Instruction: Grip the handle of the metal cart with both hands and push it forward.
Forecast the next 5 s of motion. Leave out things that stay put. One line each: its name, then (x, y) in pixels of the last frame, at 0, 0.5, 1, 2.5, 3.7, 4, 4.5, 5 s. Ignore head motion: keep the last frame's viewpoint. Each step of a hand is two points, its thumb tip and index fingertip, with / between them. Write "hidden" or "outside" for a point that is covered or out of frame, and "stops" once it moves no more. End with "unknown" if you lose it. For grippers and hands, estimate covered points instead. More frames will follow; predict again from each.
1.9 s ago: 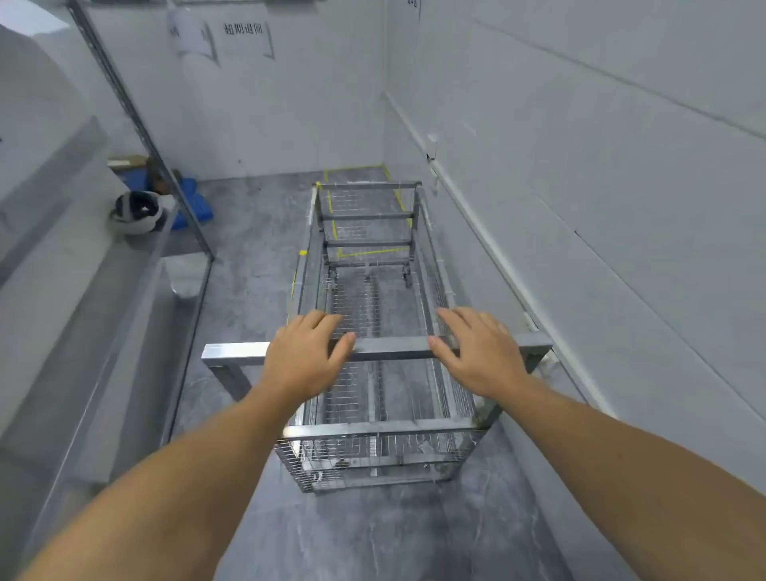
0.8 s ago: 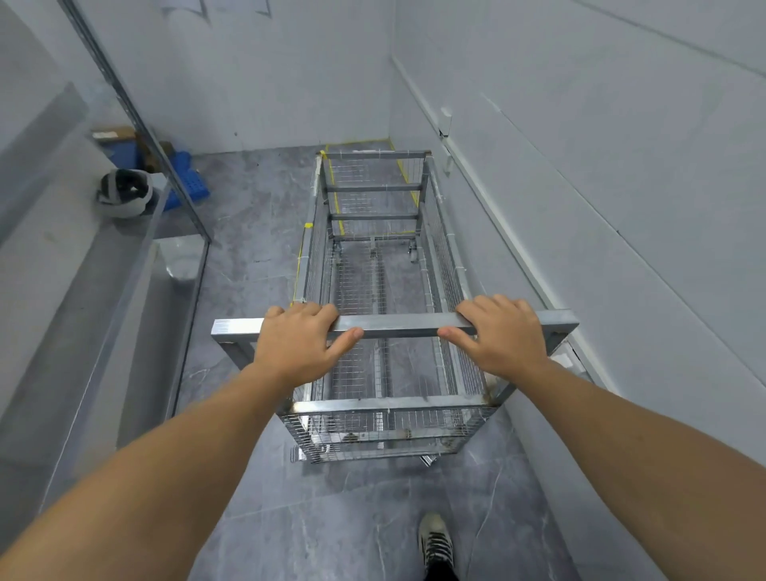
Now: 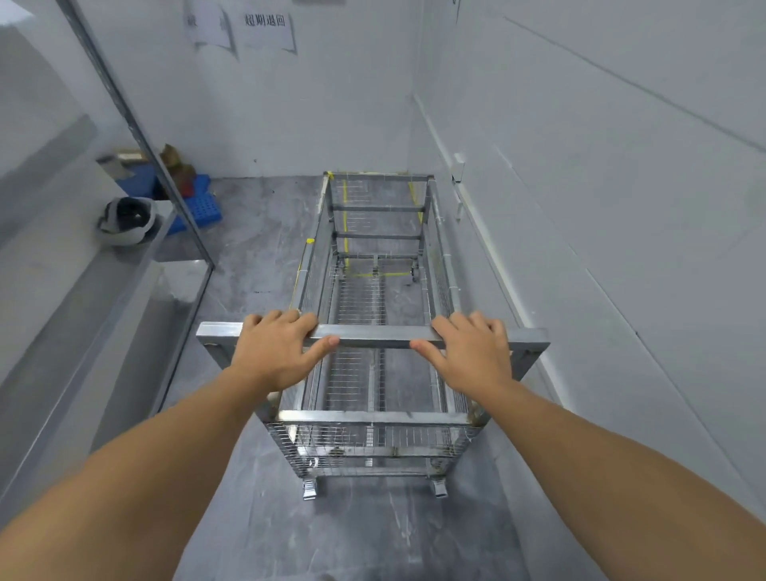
metal wire cage cart: (376, 321) (351, 246) (348, 199) (378, 110) (386, 91) (379, 88) (374, 91) (372, 90)
left hand: (332, 336)/(314, 330) (320, 253)/(303, 260) (323, 203)/(309, 210) (370, 109)/(359, 120) (377, 90)/(365, 99) (369, 87)/(358, 95) stops
right hand: (416, 338)/(435, 334) (387, 260)/(408, 263) (379, 209)/(396, 214) (407, 114)/(417, 122) (409, 93)/(417, 100) (400, 91)/(409, 97) stops

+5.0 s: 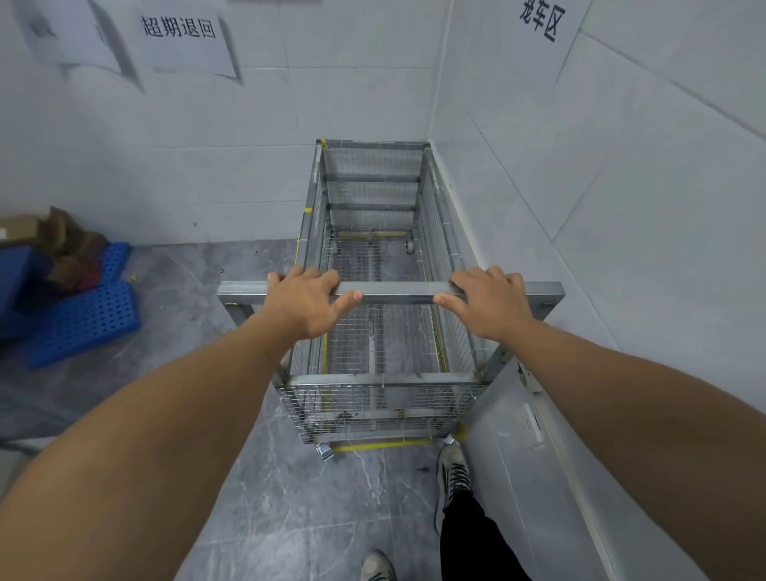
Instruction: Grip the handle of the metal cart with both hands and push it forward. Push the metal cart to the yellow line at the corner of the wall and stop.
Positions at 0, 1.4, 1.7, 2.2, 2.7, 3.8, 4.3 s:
metal wire cage cart: (376, 287) (382, 274) (392, 267) (399, 269) (387, 271) (402, 269) (397, 270)
left hand: (357, 290)/(330, 296) (376, 277)/(347, 284) stops
right hand: (437, 293)/(458, 297) (451, 277)/(467, 278) stops

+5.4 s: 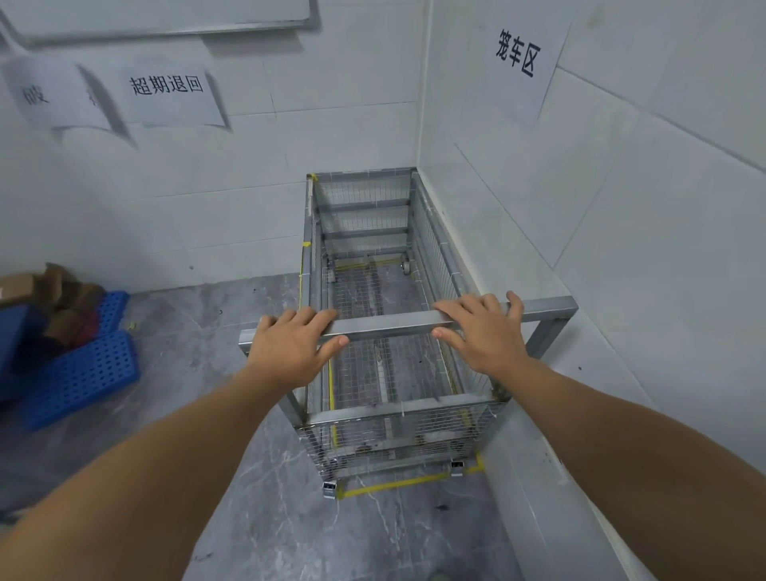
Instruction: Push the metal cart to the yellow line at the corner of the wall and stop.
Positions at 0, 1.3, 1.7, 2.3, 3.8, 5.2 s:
metal wire cage cart: (378, 317) (424, 308) (431, 309) (428, 301) (432, 303) (420, 323)
left hand: (346, 335)/(334, 312) (389, 324)/(369, 323) (393, 323)/(368, 320) (400, 311)/(382, 303) (408, 309)/(379, 313) (383, 325)/(362, 300)
right hand: (435, 325)/(437, 306) (476, 312)/(476, 301) (480, 312)/(478, 300) (497, 299)/(495, 287) (493, 298)/(498, 292) (470, 309)/(473, 290)

